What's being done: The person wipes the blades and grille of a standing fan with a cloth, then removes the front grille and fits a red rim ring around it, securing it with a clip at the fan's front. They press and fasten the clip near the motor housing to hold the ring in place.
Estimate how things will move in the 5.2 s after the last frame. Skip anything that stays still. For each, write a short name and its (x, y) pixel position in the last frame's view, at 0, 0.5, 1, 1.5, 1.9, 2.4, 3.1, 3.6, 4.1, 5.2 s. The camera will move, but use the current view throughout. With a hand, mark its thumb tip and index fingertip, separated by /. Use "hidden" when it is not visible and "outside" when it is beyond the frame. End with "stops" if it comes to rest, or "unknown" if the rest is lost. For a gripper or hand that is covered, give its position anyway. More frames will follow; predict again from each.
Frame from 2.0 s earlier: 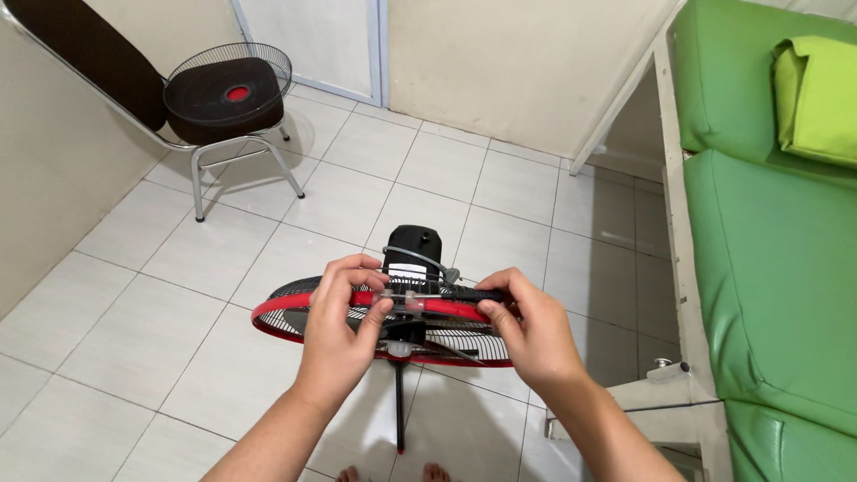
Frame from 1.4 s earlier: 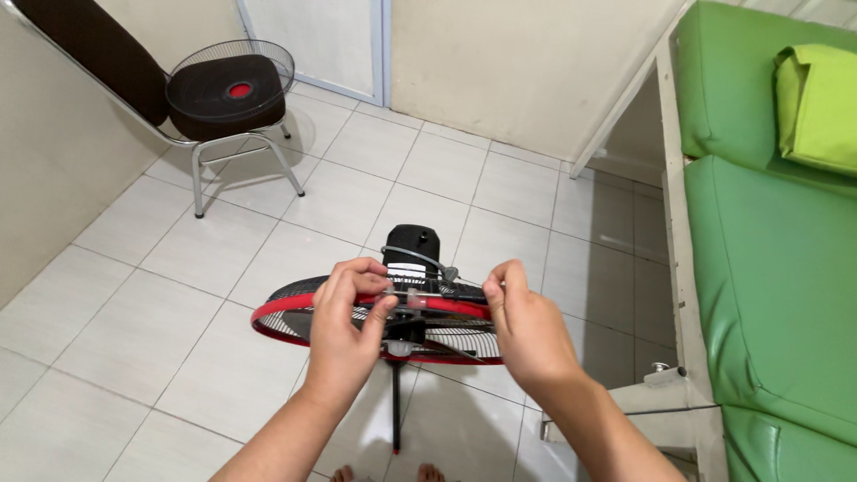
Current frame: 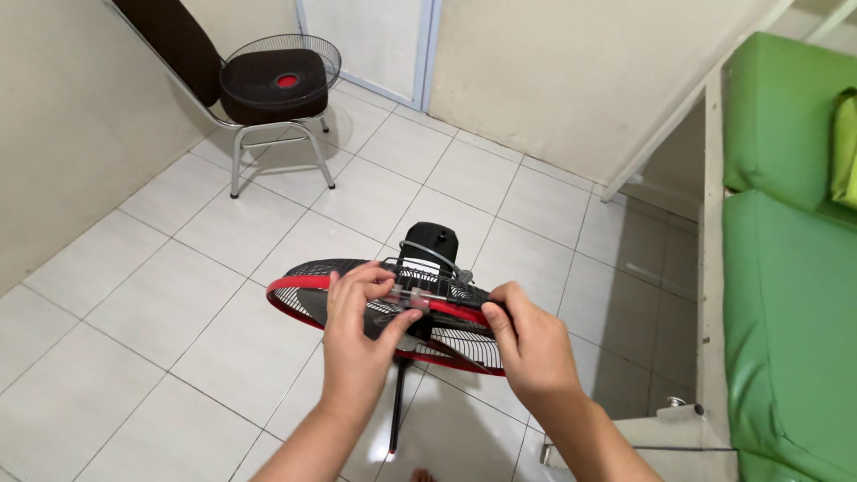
red rim ring: (407, 356) (438, 368) (428, 370) (429, 366) (426, 372) (427, 375) (431, 375) (429, 377) (432, 378) (421, 369)
small black screwdriver: (471, 303) (505, 306) (480, 295) (475, 285) (473, 284) (469, 292) hidden hidden hidden hidden
left hand: (417, 312)/(388, 292) (429, 301)/(394, 292) (423, 295)/(391, 287) (424, 298)/(395, 289) (427, 302)/(400, 291) (433, 301)/(406, 291) (438, 298)/(411, 292) (436, 301)/(409, 294) (435, 308)/(407, 300) (345, 309)/(333, 291)
right hand: (488, 304)/(496, 308) (501, 314)/(519, 303) (497, 302)/(499, 301) (501, 302)/(505, 300) (500, 305)/(507, 291) (503, 302)/(505, 325) (471, 315)/(481, 299) (467, 327)/(473, 305) (428, 315)/(418, 274) (477, 312)/(464, 282)

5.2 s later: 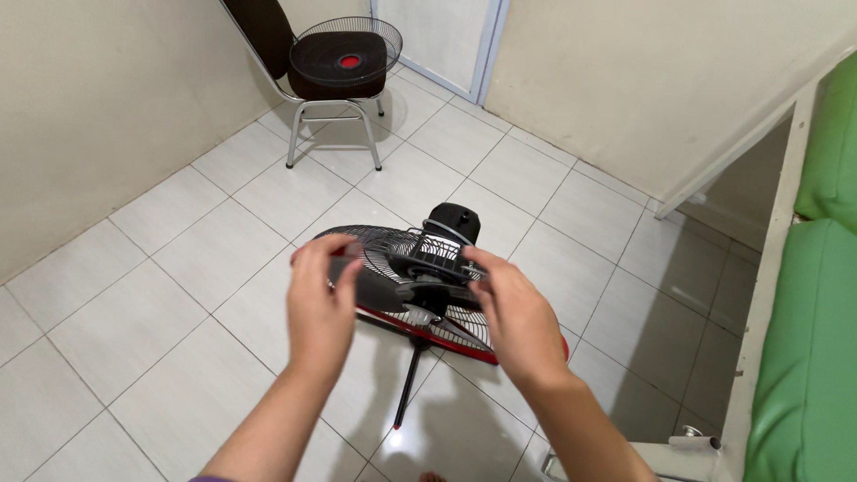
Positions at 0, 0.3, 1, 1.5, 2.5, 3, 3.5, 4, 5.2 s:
red rim ring: (420, 336) (432, 411) (575, 384) outside outside outside outside outside hidden
left hand: (355, 263)/(347, 244) (333, 307)/(326, 291) outside unknown
right hand: (477, 286)/(470, 255) (531, 315)/(522, 283) unknown

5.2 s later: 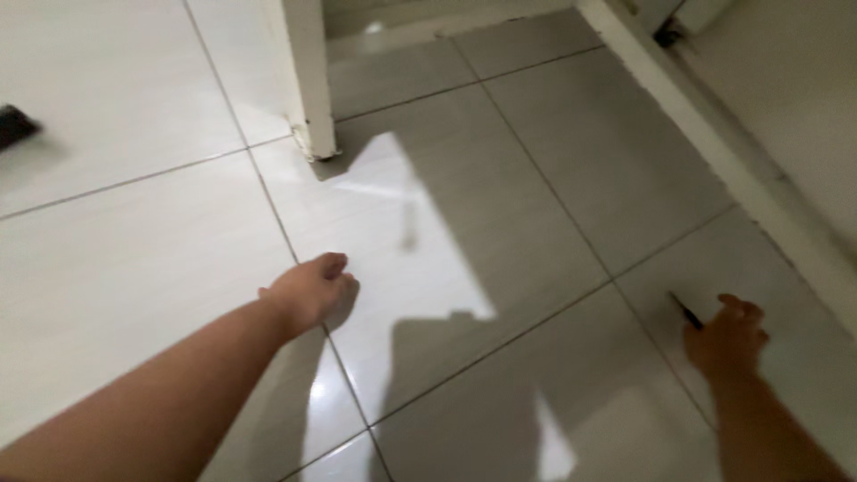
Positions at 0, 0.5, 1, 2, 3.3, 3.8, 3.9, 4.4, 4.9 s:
small black screwdriver: (688, 315) (542, 254) hidden hidden hidden hidden hidden hidden hidden
left hand: (351, 280)/(339, 260) (321, 279)/(316, 264) unknown
right hand: (673, 324)/(688, 304) (545, 260)/(548, 247) unknown

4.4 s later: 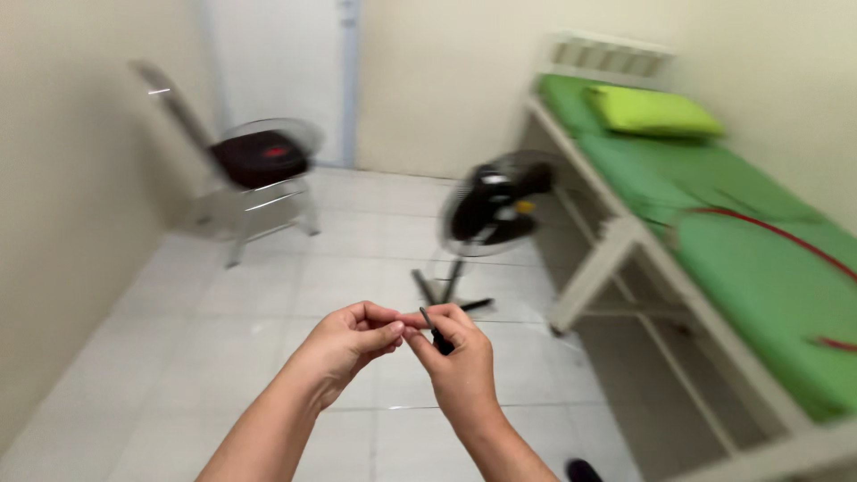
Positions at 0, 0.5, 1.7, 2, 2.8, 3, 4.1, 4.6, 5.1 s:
red rim ring: (783, 233) (783, 233) (825, 206) (774, 161) (619, 120) (619, 120) (540, 187) (542, 167) (544, 166)
small black screwdriver: (438, 335) (714, 301) (856, 374) hidden hidden hidden (593, 177) (592, 161) (593, 156)
left hand: (398, 325)/(399, 322) (610, 265)/(613, 269) (637, 263)/(645, 260) (658, 187)/(656, 182) (558, 169)/(561, 160) (566, 165)/(567, 155) (412, 213)/(403, 225) (418, 177)/(406, 187) (416, 167)/(403, 176)
right hand: (409, 331)/(405, 319) (694, 293)/(682, 285) (845, 366)/(856, 361) outside (656, 124)/(659, 121) (665, 105)/(670, 101) (586, 178)/(588, 179) (584, 162)/(586, 164) (586, 156)/(588, 158)

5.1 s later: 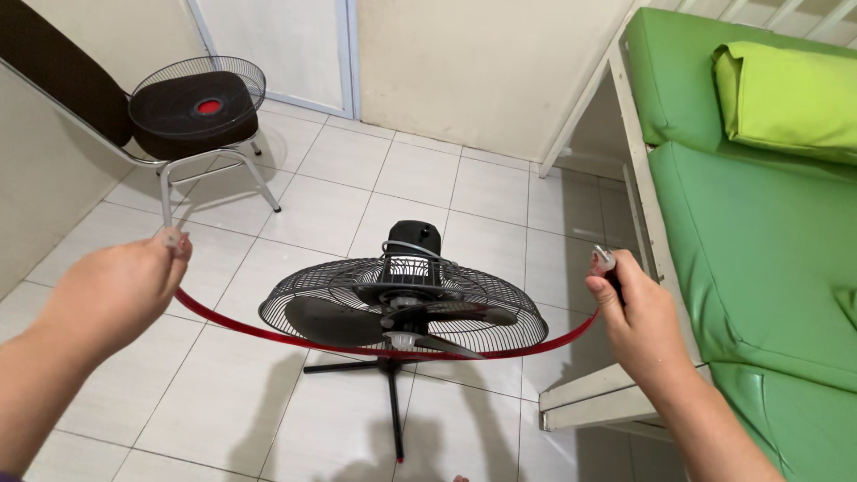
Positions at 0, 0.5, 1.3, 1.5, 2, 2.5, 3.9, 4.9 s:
red rim ring: (399, 355) (401, 353) (405, 349) (407, 353) (406, 354) (410, 353) (410, 355) (428, 323)
small black screwdriver: (611, 277) (611, 273) (612, 270) (615, 270) (605, 263) (563, 253) hidden (442, 257)
left hand: (183, 249)/(166, 258) (199, 244)/(186, 249) (211, 236)/(188, 247) (212, 234)/(189, 248) (214, 232)/(189, 244) (240, 217)/(219, 226) (396, 281)/(382, 261) (406, 269)/(389, 258)
right hand: (590, 275)/(598, 275) (589, 273)/(599, 271) (590, 270)/(603, 269) (592, 269)/(604, 269) (583, 264)/(596, 263) (540, 258)/(554, 255) (459, 278)/(462, 263) (448, 264)/(447, 251)

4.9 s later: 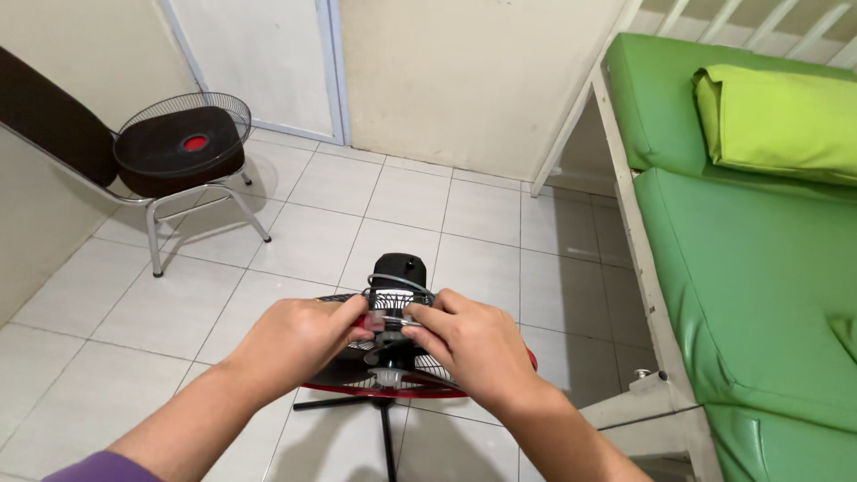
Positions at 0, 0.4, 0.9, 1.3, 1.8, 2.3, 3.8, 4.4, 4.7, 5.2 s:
red rim ring: (388, 394) (385, 378) (375, 369) (378, 373) (392, 371) (392, 373) (394, 370) (384, 374) stops
small black screwdriver: (402, 321) (407, 310) (412, 296) (413, 298) (420, 303) (419, 303) (426, 298) (408, 297) (413, 301) (417, 297)
left hand: (367, 332)/(349, 322) (376, 323)/(365, 310) (383, 319)/(364, 309) (382, 316)/(365, 307) (382, 315)/(367, 305) (389, 316)/(374, 302) (382, 340)/(371, 301) (308, 310)/(325, 294) (345, 319)/(337, 308) (361, 318)/(360, 312)
right hand: (408, 330)/(408, 313) (411, 320)/(420, 302) (419, 303)/(422, 292) (420, 306)/(416, 290) (426, 311)/(417, 289) (421, 312)/(412, 289) (405, 340)/(390, 318) (384, 340)/(367, 320) (387, 341)/(372, 321) (391, 338)/(377, 319)

